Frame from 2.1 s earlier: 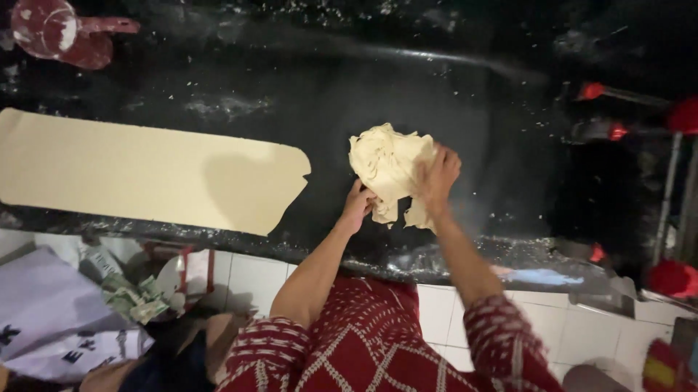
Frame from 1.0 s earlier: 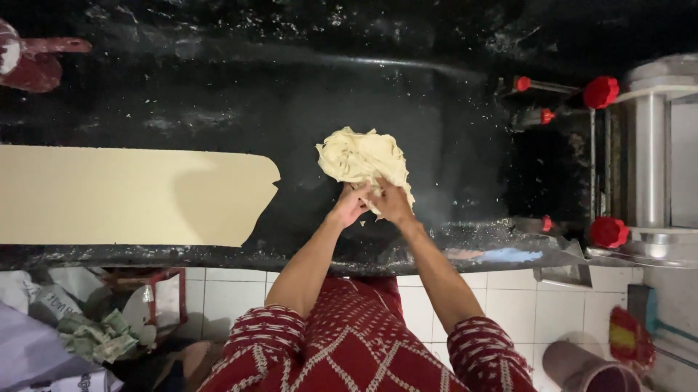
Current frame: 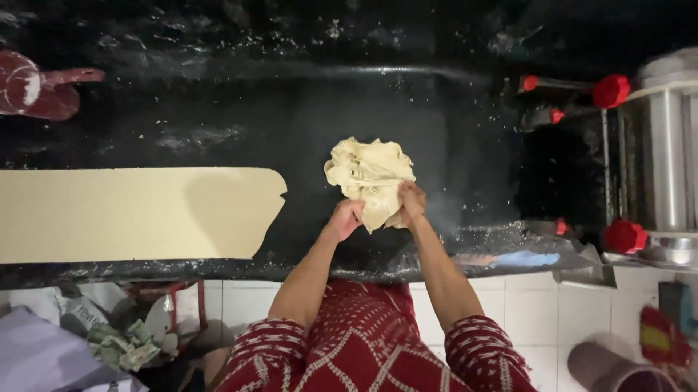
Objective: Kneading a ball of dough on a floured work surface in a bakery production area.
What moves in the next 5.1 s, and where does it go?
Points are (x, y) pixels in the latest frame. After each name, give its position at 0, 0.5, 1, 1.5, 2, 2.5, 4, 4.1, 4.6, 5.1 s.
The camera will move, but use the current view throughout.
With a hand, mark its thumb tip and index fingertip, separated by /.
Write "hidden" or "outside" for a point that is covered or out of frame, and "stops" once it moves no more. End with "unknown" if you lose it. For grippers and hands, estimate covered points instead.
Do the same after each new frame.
lump of pale yellow dough: (371, 179) (367, 175) (370, 181) (372, 195) (379, 196) (381, 197) (375, 192) stops
left hand: (367, 205)/(366, 197) (355, 185)/(358, 195) (341, 183)/(342, 186) (352, 207)/(350, 215) (373, 187)/(334, 171) (358, 177)/(354, 162) (370, 205)/(357, 206) (372, 214)/(359, 214) (375, 216)/(358, 223) (362, 218)/(339, 215)
right hand: (400, 182)/(399, 181) (367, 183)/(391, 179) (391, 203)/(399, 201) (386, 218)/(391, 211) (391, 228)/(393, 220) (390, 202)/(397, 190) (386, 233)/(389, 222) (387, 230)/(389, 220) (382, 226)/(390, 220) (412, 220)/(424, 215)

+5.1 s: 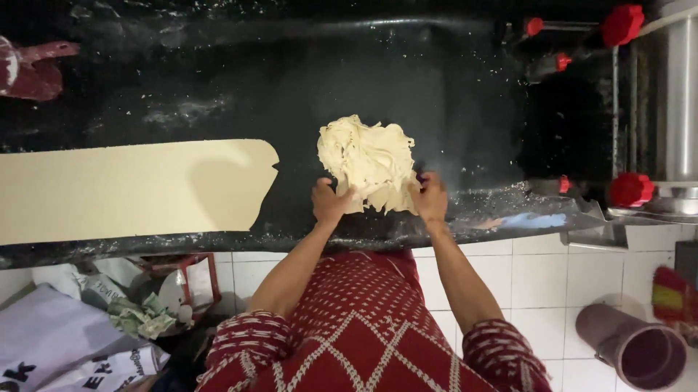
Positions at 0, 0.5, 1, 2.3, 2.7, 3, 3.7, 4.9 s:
lump of pale yellow dough: (368, 162) (368, 162) (365, 164) (365, 161) (371, 156) (368, 152) stops
left hand: (354, 188)/(332, 186) (362, 190)/(353, 196) (364, 191)/(354, 199) (381, 132)/(375, 128) (366, 118)/(364, 109) (339, 98)/(334, 91) (339, 97)/(336, 91) (344, 113)/(341, 109)
right hand: (406, 186)/(419, 181) (394, 195)/(413, 191) (379, 193)/(407, 191) (389, 132)/(398, 124) (395, 124)/(399, 125) (394, 127)/(399, 128) (357, 116)/(359, 116) (354, 109)/(352, 112)

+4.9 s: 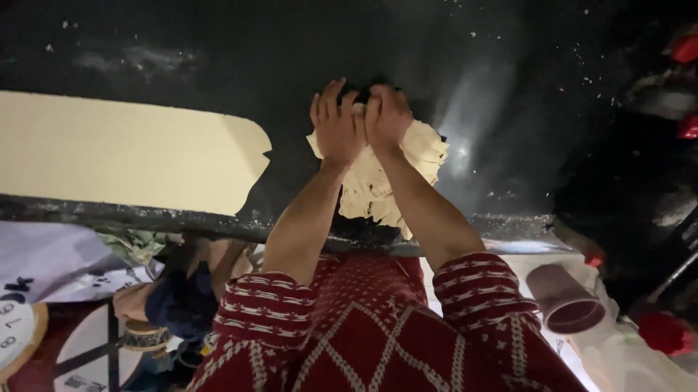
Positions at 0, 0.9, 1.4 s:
left hand: (360, 106)/(357, 93) (356, 126)/(336, 104) (354, 123)/(337, 102)
right hand: (376, 93)/(372, 93) (386, 134)/(387, 118) (377, 129)/(386, 118)

